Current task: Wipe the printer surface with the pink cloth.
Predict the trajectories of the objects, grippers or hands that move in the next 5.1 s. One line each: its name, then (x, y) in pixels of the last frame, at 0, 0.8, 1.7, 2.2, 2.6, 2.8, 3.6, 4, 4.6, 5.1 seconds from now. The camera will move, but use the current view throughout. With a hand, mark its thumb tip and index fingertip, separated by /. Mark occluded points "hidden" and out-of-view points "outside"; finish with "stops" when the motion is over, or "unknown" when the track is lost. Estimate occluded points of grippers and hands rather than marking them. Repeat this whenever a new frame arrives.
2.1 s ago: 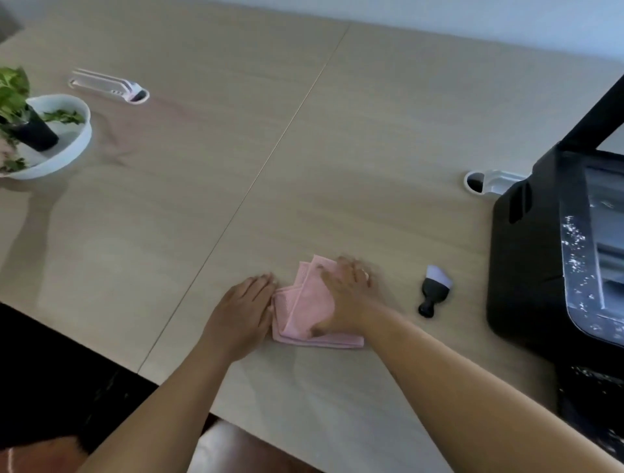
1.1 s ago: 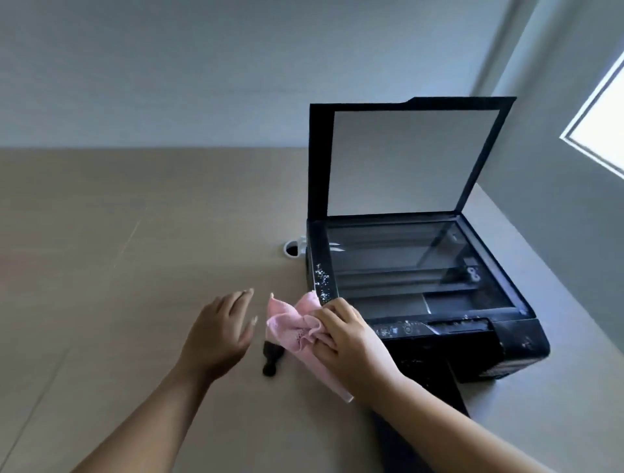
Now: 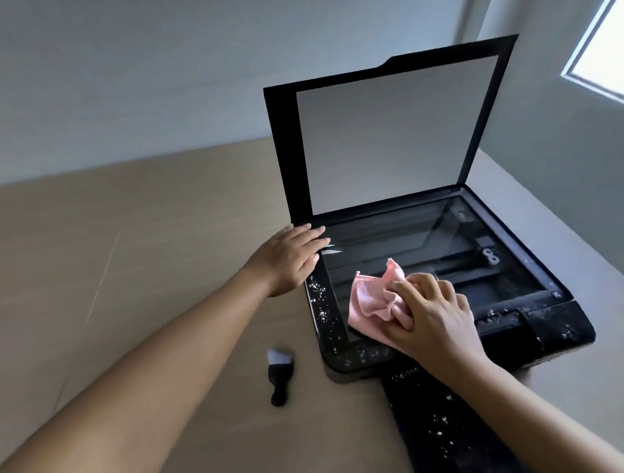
pink cloth: (378, 302) (300, 282) (309, 289) (314, 301) (310, 306) (306, 289) (328, 326) (363, 315) (393, 350) (414, 342)
left hand: (315, 255)/(323, 242) (316, 248)/(334, 238) (314, 248)/(334, 237) (317, 249)/(336, 236) (316, 248)/(336, 235) (317, 247)/(336, 233) (323, 259)/(335, 236) (331, 269)/(348, 250) stops
right hand: (380, 323)/(390, 294) (303, 299)/(312, 275) (308, 282)/(319, 281) (307, 293)/(318, 295) (308, 295)/(320, 299) (307, 281)/(317, 285) (325, 322)/(338, 318) (355, 301)/(370, 304) (377, 346)/(378, 332) (404, 338)/(409, 328)

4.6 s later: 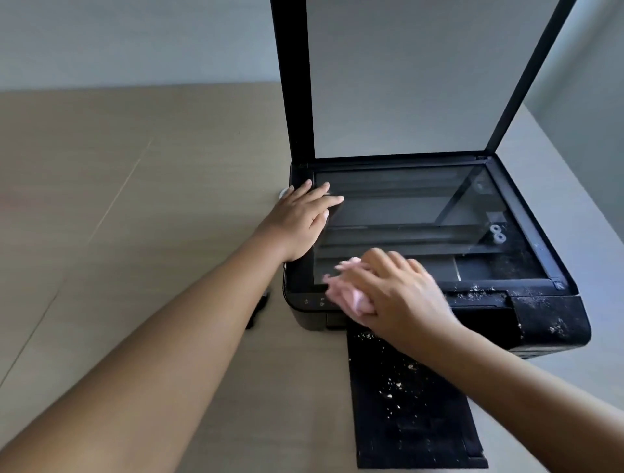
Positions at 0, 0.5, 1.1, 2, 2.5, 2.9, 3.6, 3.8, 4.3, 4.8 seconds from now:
pink cloth: (349, 291) (377, 292) (400, 295) (452, 288) (423, 293) (465, 296) (454, 296) (490, 308) (410, 298) (419, 301)
left hand: (323, 209)/(339, 195) (324, 208)/(340, 194) (341, 244)/(326, 211) (346, 256)/(323, 221) (350, 257)/(326, 222) stops
right hand: (338, 287)/(347, 277) (371, 288)/(380, 281) (388, 293)/(398, 281) (444, 280)/(457, 275) (423, 305)/(438, 280) (458, 290)/(479, 284) (443, 303)/(458, 294) (487, 298)/(500, 284) (406, 299)/(413, 295) (422, 286)/(425, 281)

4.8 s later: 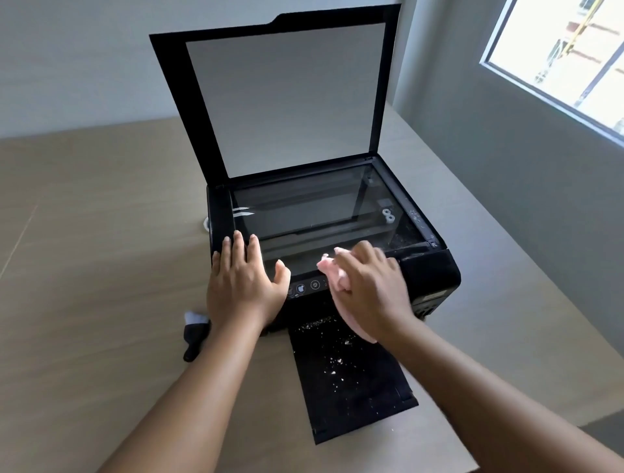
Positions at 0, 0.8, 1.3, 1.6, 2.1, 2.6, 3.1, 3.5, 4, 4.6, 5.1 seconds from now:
pink cloth: (337, 283) (384, 301) (408, 280) (424, 286) (404, 271) (400, 210) (371, 240) (388, 203) (398, 211) (397, 208) (406, 209)
right hand: (336, 270)/(340, 266) (387, 282)/(377, 269) (412, 256)/(404, 241) (422, 265)/(399, 254) (402, 289)/(376, 272) (391, 209)/(380, 199) (367, 242)/(349, 238) (387, 186)/(378, 187) (403, 206)/(391, 199) (397, 211)/(393, 195) (406, 220)/(395, 208)

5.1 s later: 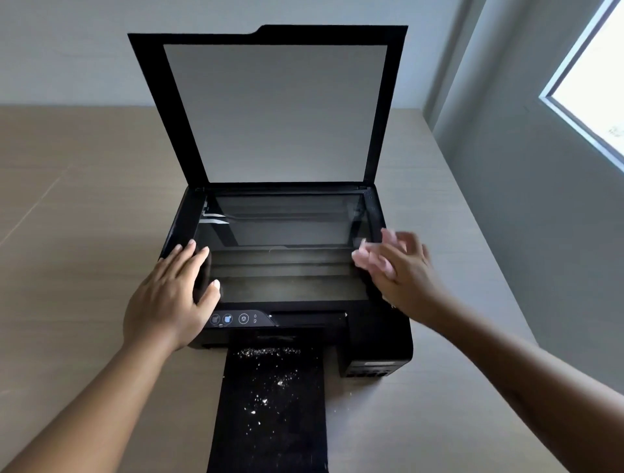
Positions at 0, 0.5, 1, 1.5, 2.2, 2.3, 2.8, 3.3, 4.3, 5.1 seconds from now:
pink cloth: (375, 257) (382, 275) (366, 262) (365, 245) (337, 304) (361, 276) (399, 284) (452, 341) (340, 302) (349, 312)
black printer ink tank cover: (378, 336) (378, 336) (378, 336) (378, 336) (381, 377) (386, 390) (386, 390) (386, 390) (382, 348) hidden
right hand: (372, 270)/(364, 253) (383, 235)/(389, 225) (371, 273)/(362, 270) (360, 257)/(353, 256) (334, 325)/(302, 319) (364, 281)/(339, 272) (400, 271)/(384, 260) (451, 321)/(445, 314) (326, 323)/(326, 302) (347, 335)/(348, 326)

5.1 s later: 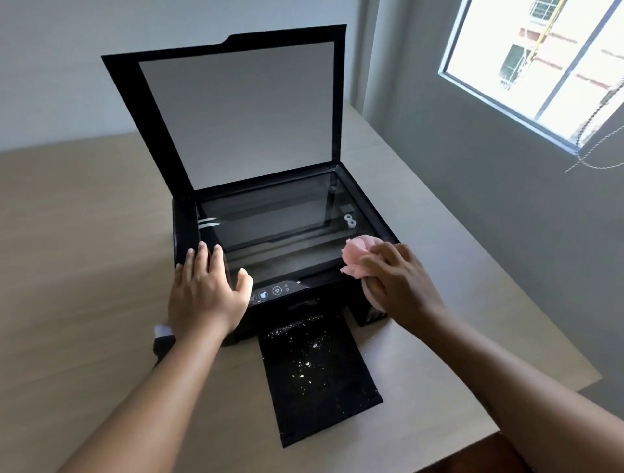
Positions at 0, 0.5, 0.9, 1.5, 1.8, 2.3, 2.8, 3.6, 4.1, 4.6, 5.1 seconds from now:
pink cloth: (361, 257) (358, 258) (345, 273) (378, 287) (373, 268) (397, 275) (394, 283) (353, 295) (379, 342) (404, 362) (405, 325)
right hand: (365, 274)/(362, 271) (344, 266)/(353, 268) (348, 287)/(346, 281) (375, 310)/(363, 304) (363, 304)/(354, 281) (364, 282)/(389, 255) (364, 285)/(398, 264) (348, 318)/(346, 292) (386, 370)/(380, 354) (406, 379)/(427, 341) (415, 338)/(423, 322)

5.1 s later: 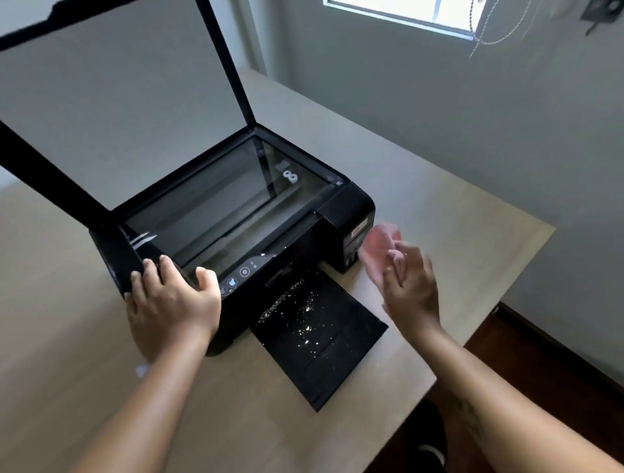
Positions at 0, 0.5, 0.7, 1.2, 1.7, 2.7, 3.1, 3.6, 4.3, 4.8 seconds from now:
pink cloth: (380, 254) (269, 294) (269, 300) (288, 276) (280, 288) (237, 344) (242, 320) (234, 261) (302, 219) (304, 200)
left hand: (199, 274)/(160, 263) (197, 271)/(159, 254) (192, 271)/(166, 252) (184, 276)/(157, 249) (183, 279)/(156, 248) (181, 280)/(161, 248) (182, 278)/(161, 248) (179, 278)/(148, 254) (179, 279)/(150, 254) (174, 281)/(139, 275)
right hand: (393, 261)/(395, 243) (265, 288)/(276, 273) (278, 274)/(286, 270) (293, 259)/(298, 256) (285, 267)/(289, 263) (252, 304)/(252, 306) (258, 287)/(263, 290) (226, 263)/(221, 254) (290, 214)/(292, 204) (313, 213)/(298, 198)

